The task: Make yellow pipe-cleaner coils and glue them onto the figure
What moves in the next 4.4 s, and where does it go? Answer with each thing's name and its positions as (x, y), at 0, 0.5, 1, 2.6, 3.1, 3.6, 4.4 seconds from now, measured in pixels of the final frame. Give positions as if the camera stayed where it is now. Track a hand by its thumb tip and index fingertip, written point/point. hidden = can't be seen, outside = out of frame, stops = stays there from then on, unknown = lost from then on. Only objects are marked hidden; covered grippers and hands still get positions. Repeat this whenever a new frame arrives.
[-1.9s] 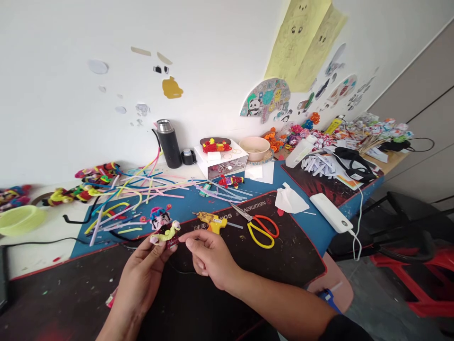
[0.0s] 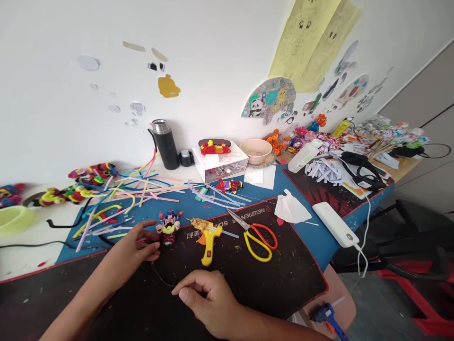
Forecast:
right hand: (175, 289)/(167, 297) (173, 293)/(169, 303) (176, 296)/(171, 305) (175, 300)/(169, 305) (174, 301)/(169, 306) (172, 301)/(168, 306) (171, 278)/(171, 287)

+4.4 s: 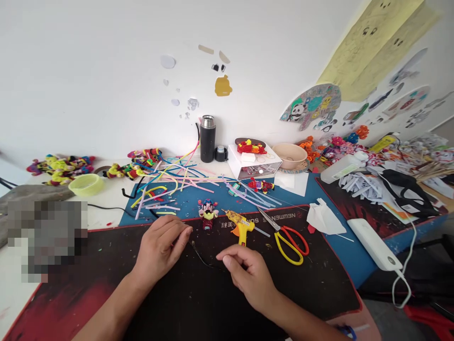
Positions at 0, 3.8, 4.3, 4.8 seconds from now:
long black pipe cleaner: (134, 192) hidden hidden (210, 231)
right hand: (222, 256)/(214, 265) (234, 229)/(228, 233) (235, 231)/(227, 236) (222, 232)/(215, 233)

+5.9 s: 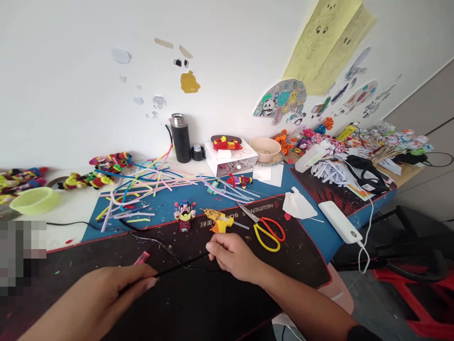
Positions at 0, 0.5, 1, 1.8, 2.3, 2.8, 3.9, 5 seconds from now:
long black pipe cleaner: (177, 266) (149, 279) (148, 268) (137, 221) (148, 203) (152, 187) stops
shorter black pipe cleaner: (132, 227) (132, 227) (130, 229) (129, 221) (127, 216) hidden (180, 242) (187, 248)
right hand: (202, 244)/(211, 260) (201, 246)/(210, 263) (203, 218)/(205, 236) (197, 190)/(192, 199) (182, 225)/(181, 235) (198, 248)/(195, 258) (186, 239)/(185, 242) (187, 243)/(191, 247)

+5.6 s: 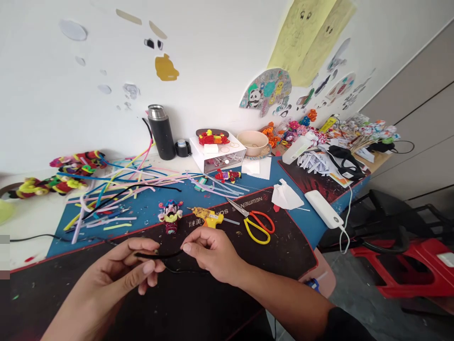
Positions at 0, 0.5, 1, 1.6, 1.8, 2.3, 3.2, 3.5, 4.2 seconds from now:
shorter black pipe cleaner: (160, 255) (154, 255) (143, 262) (142, 261) (143, 261) (147, 261) (164, 247) (156, 251) (156, 254)
left hand: (161, 261)/(161, 251) (177, 251)/(176, 251) (170, 254)/(170, 254) (167, 253)/(166, 251) (168, 254)/(167, 252) (172, 256)/(167, 253) (179, 249)/(178, 252) (176, 251)/(173, 249) (178, 252)/(176, 254)
right hand: (176, 247)/(183, 251) (173, 245)/(180, 249) (175, 243)/(180, 246) (175, 246)/(180, 248) (173, 249)/(179, 248) (173, 250)/(182, 248) (178, 258)/(180, 261) (177, 254)/(184, 253) (183, 259)/(188, 259)

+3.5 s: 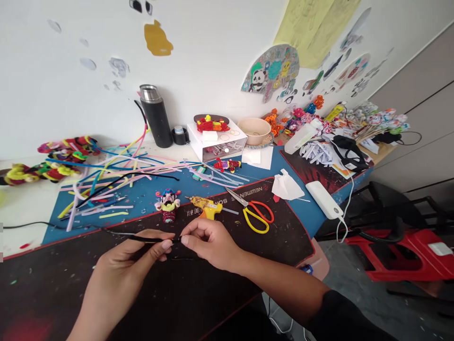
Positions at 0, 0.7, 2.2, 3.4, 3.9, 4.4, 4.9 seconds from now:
shorter black pipe cleaner: (152, 240) (152, 243) (155, 249) (153, 249) (153, 244) (158, 242) (155, 237)
left hand: (173, 239)/(170, 237) (175, 240)/(174, 242) (183, 242)/(179, 241) (177, 246)/(174, 246) (175, 244)/(170, 249) (178, 244)/(174, 243) (176, 239)/(170, 248)
right hand: (174, 242)/(181, 241) (180, 247)/(185, 247) (178, 239)/(188, 235) (178, 241)/(186, 236) (174, 250)/(184, 248) (174, 250)/(184, 244) (172, 243)/(184, 239)

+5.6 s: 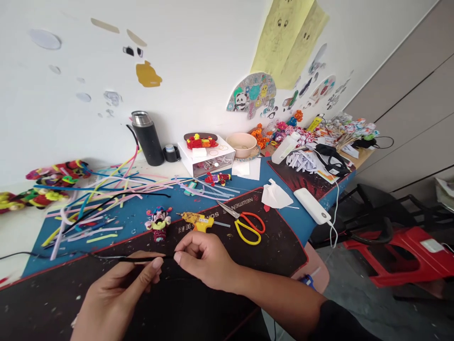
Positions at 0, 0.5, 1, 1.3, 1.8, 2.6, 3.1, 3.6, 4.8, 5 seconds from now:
shorter black pipe cleaner: (145, 259) (149, 256) (140, 257) (143, 263) (149, 256) (147, 259) (148, 263) (159, 252) (162, 258) (158, 258)
left hand: (163, 262)/(157, 272) (162, 261)/(158, 267) (160, 256)/(155, 267) (162, 261)/(157, 271) (165, 257)/(163, 264) (166, 259)/(162, 267) (164, 261)/(160, 272) (169, 254)/(163, 266) (166, 263)/(160, 281) (167, 260)/(159, 275)
right hand: (163, 262)/(177, 259) (166, 270)/(171, 269) (159, 265)/(171, 256) (162, 262)/(175, 254) (168, 268)/(176, 268) (162, 265)/(175, 255) (164, 264)/(177, 258) (167, 270)/(176, 266) stops

